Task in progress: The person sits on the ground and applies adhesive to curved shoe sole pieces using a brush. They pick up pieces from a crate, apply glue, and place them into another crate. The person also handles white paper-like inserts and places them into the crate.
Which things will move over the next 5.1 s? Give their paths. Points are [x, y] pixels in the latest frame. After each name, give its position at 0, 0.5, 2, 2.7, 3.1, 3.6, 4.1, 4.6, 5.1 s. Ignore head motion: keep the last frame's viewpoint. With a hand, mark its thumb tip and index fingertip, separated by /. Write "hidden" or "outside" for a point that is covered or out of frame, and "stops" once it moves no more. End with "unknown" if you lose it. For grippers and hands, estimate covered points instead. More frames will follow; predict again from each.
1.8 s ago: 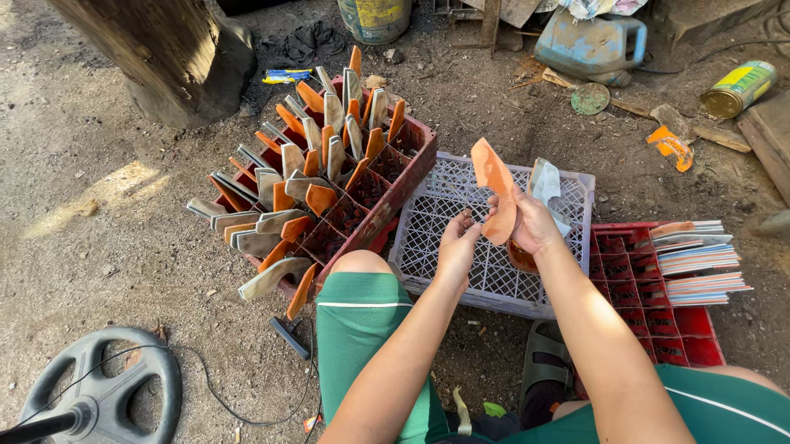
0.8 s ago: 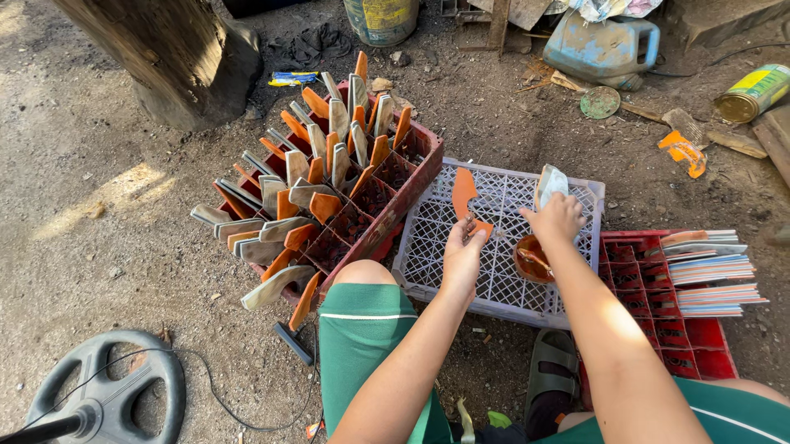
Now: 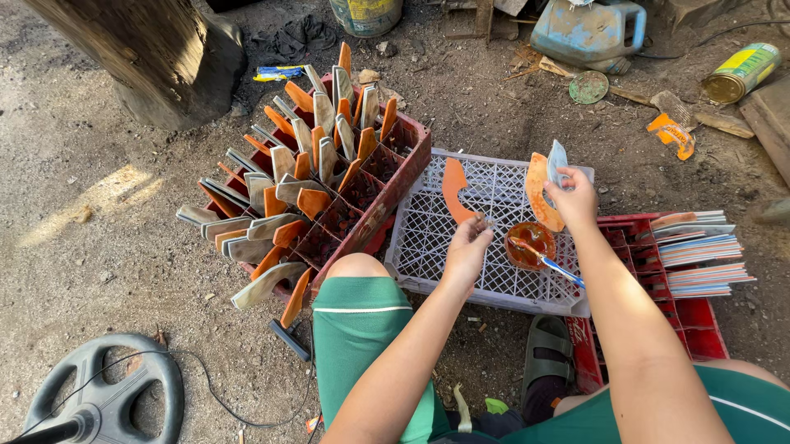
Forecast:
bright orange curved sole piece: [453, 191] [455, 199] [455, 199] [455, 199] [455, 199] [455, 199] [455, 199] [453, 196] [536, 181]
pale mottled orange curved sole piece: [536, 192] [536, 192] [536, 192] [536, 192] [537, 189] [581, 179] [543, 193] [542, 200] [551, 186]
pair of grey-white curved inserts: [557, 164] [499, 205] [536, 264] [456, 268] [458, 266] [463, 265] [459, 264] [446, 260] [451, 261]
left hand: [490, 230]/[483, 217] [471, 224]/[462, 211] [508, 258]/[507, 244] [451, 261]/[457, 253] [446, 255]/[464, 252] [451, 255]/[466, 249] [447, 256]/[462, 251] [436, 254]/[447, 248] [439, 256]/[449, 249]
right hand: [547, 185]/[560, 173] [526, 209]/[503, 204] [522, 303]/[537, 274] [515, 271]/[516, 257] [528, 218]/[550, 210] [589, 191]/[582, 193] [546, 222]/[559, 205] [456, 227]/[465, 211] [544, 209]/[551, 191]

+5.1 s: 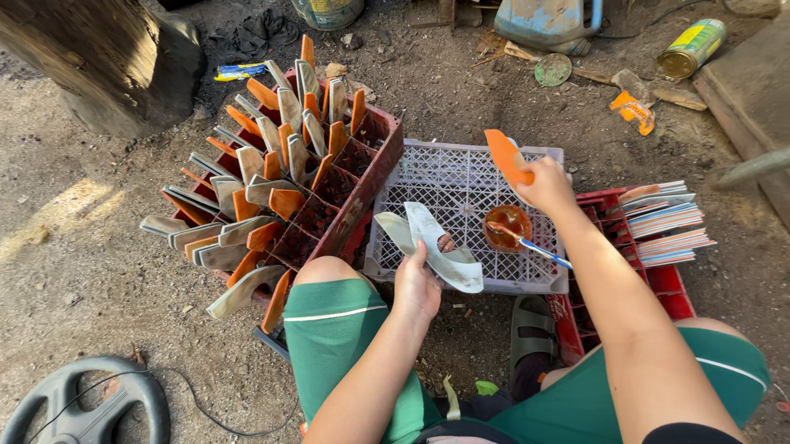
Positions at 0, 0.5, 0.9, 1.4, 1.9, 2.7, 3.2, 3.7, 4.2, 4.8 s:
bright orange curved sole piece: [509, 162] [514, 171] [554, 137] [580, 144] [612, 140] [549, 181] [501, 238] [490, 250] [481, 263] [512, 243]
pale mottled orange curved sole piece: [524, 164] [533, 148] [540, 135] [565, 134] [599, 133] [547, 182] [499, 244] [487, 253] hidden hidden
pair of grey-white curved inserts: [431, 247] [444, 248] [451, 250] [457, 256] [456, 180] [482, 200] stops
single grey-white curved insert: [520, 150] [523, 145] [553, 157] [600, 166] [688, 168] outside hidden hidden hidden hidden
left hand: [418, 242]/[428, 235] [430, 242]/[439, 235] [436, 241]/[448, 234] [436, 236]/[455, 245] [441, 192]/[429, 173] [522, 191]/[482, 155] [488, 212]/[485, 186] [457, 197]/[467, 176] [444, 196]/[482, 183] [426, 192]/[452, 166]
right hand: [519, 188]/[524, 170] [521, 203]/[534, 185] [577, 153]/[553, 162] [604, 168]/[573, 165] [648, 169]/[614, 168] [567, 226]/[543, 209] [511, 291]/[514, 246] [519, 313]/[518, 262] [500, 322]/[515, 277] [510, 301]/[514, 282]

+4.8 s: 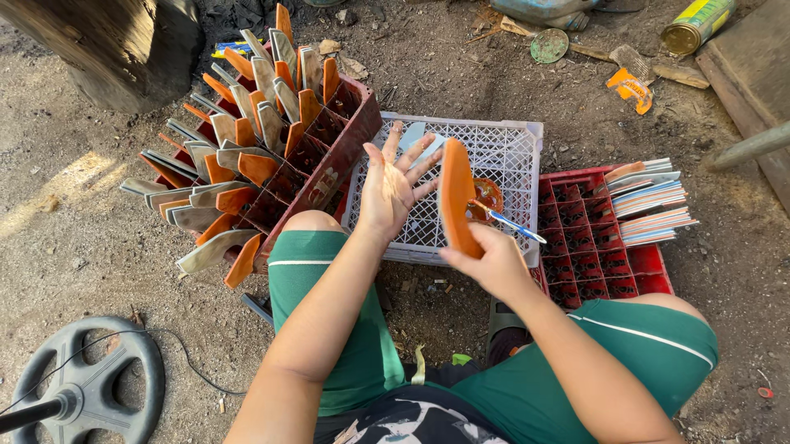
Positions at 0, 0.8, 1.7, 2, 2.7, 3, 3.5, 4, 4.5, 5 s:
bright orange curved sole piece: [454, 200] hidden [427, 255] [430, 264] [420, 214] [419, 225] [419, 205] stops
pair of grey-white curved inserts: [412, 142] [412, 142] [412, 142] [408, 145] [420, 138] [429, 158] [455, 223] [436, 222] [409, 206] [461, 221]
left hand: [363, 145]/[398, 123] [405, 156]/[414, 154] [377, 142]/[372, 123] [399, 178]/[396, 152] [421, 172]/[409, 159] [418, 177]/[425, 166] [444, 255]/[446, 232] [429, 242]/[436, 228] [399, 226]/[403, 208] [440, 247]/[443, 230]
right hand: [446, 254]/[456, 237] [524, 199]/[488, 211] [432, 289]/[444, 288] [438, 304]/[457, 291] [419, 248]/[435, 230] [422, 236]/[432, 216] [453, 241]/[452, 226] [476, 246]/[478, 230] [488, 235]/[491, 221] [473, 240]/[475, 226]

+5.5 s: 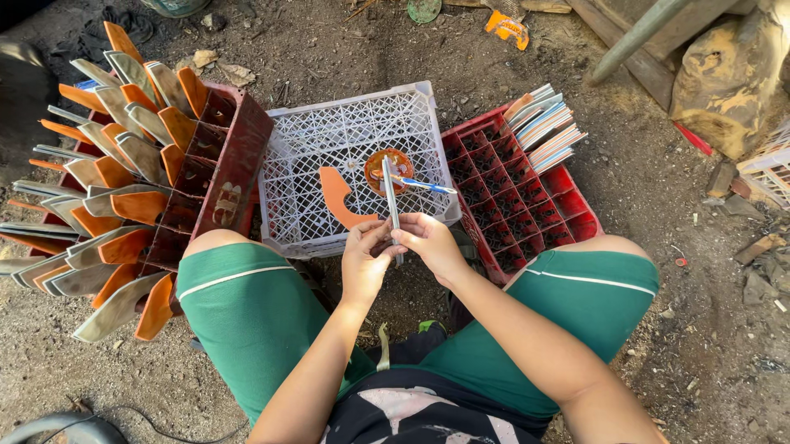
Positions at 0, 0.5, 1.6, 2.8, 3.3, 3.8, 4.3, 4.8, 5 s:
bright orange curved sole piece: [337, 202] [337, 202] [339, 201] [363, 219] [357, 220] [348, 227] [362, 217] [383, 224] [388, 223]
pale mottled orange curved sole piece: hidden hidden hidden [350, 210] [328, 207] [308, 204] [289, 202] [290, 214] [290, 214]
pair of grey-white curved inserts: [391, 207] [419, 107] [402, 125] stops
single grey-white curved insert: hidden hidden hidden [317, 213] [317, 213] [317, 213] [317, 213] [328, 207] [334, 207]
left hand: [399, 244]/[393, 219] [351, 224]/[346, 213] [336, 234]/[321, 226] [346, 228]/[356, 225] [360, 233]/[370, 232] [349, 235]/[362, 230] [287, 212]/[279, 207] [341, 218]/[318, 200] [343, 216]/[322, 203]
right hand: [396, 233]/[394, 220] [426, 136]/[437, 122] [354, 235]/[349, 209] [378, 237]/[369, 225] [373, 258]/[376, 237] [367, 257]/[368, 238] [382, 244]/[383, 230] [405, 240]/[400, 231] [411, 240]/[403, 230]

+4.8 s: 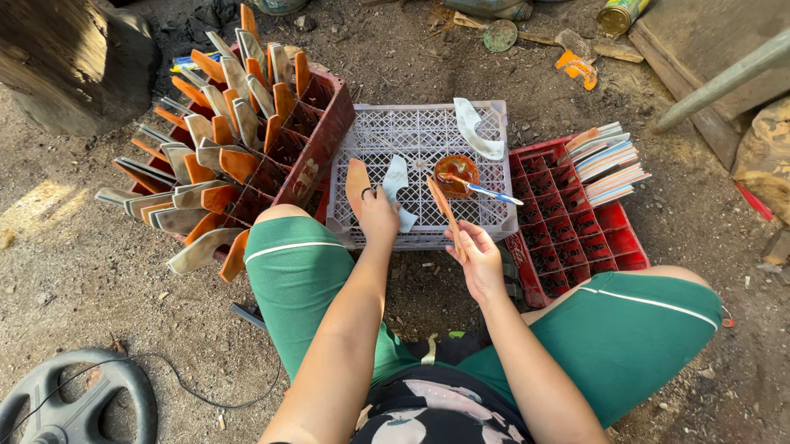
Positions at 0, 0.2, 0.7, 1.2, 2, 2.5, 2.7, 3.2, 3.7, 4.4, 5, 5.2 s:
bright orange curved sole piece: [446, 213] [450, 213] [451, 208] [453, 200] [448, 212] [438, 213] [443, 214] [435, 223] [428, 221] [410, 210] [417, 208] [441, 202]
single grey-white curved insert: [395, 189] [399, 191] [392, 188] [403, 214] [411, 222] [399, 193] [398, 196] [390, 198] [391, 208] [424, 216] [429, 212] [434, 203]
left hand: [397, 206]/[379, 185] [397, 205]/[380, 189] [386, 194]/[383, 187] [402, 217]/[394, 210] [419, 221]/[398, 206] [396, 188]/[392, 178] [394, 193]/[385, 182] [389, 201]/[375, 182] [388, 216]/[374, 191] [418, 231]/[392, 197] [424, 211]/[415, 183] [428, 199]/[425, 178]
right hand: [464, 232]/[459, 224] [469, 233]/[462, 223] [468, 233]/[462, 224] [462, 237]/[465, 222] [463, 237]/[463, 221] [455, 239]/[453, 226] [463, 235]/[456, 222] [437, 256]/[446, 229] [430, 260]/[439, 229] [419, 268]/[437, 227] [447, 267]/[441, 227] [451, 255]/[440, 223]

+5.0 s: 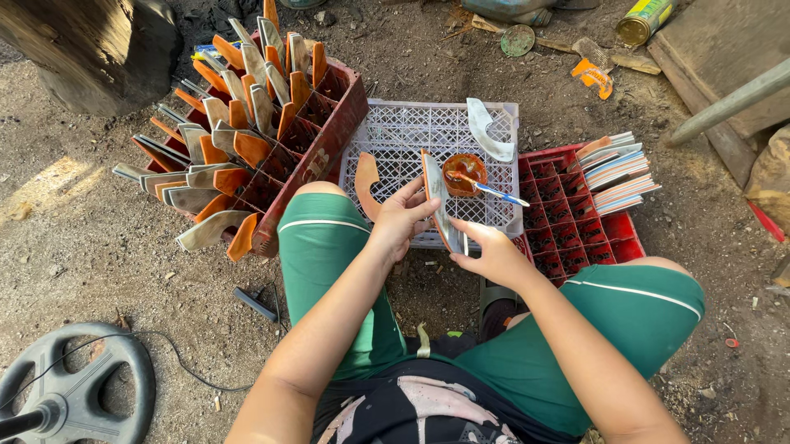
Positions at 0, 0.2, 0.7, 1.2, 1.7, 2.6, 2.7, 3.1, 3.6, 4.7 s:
bright orange curved sole piece: [430, 197] [453, 193] [431, 221] [432, 205] [433, 212] [413, 117] stops
pair of grey-white curved inserts: [481, 132] [481, 132] [481, 132] [481, 132] [481, 132] [475, 105] [477, 113] [476, 114] [475, 106] [458, 123]
single grey-white curved insert: [441, 201] [447, 193] [425, 217] [438, 199] [436, 211] [399, 132] stops
left hand: [435, 202]/[428, 175] [440, 190]/[439, 170] [425, 193]/[407, 181] [448, 217]/[418, 186] [419, 209]/[394, 198] [404, 204]/[391, 196] [404, 202]/[390, 194] [406, 203]/[394, 195] [410, 205]/[398, 196] [382, 202]/[356, 177]
right hand: [454, 259]/[451, 219] [460, 247]/[450, 215] [446, 261]/[432, 232] [445, 253]/[436, 226] [436, 252]/[434, 226] [467, 135]/[477, 120] [482, 145]/[495, 128] [486, 146]/[493, 133] [483, 119]/[481, 117] [610, 170]/[613, 160]

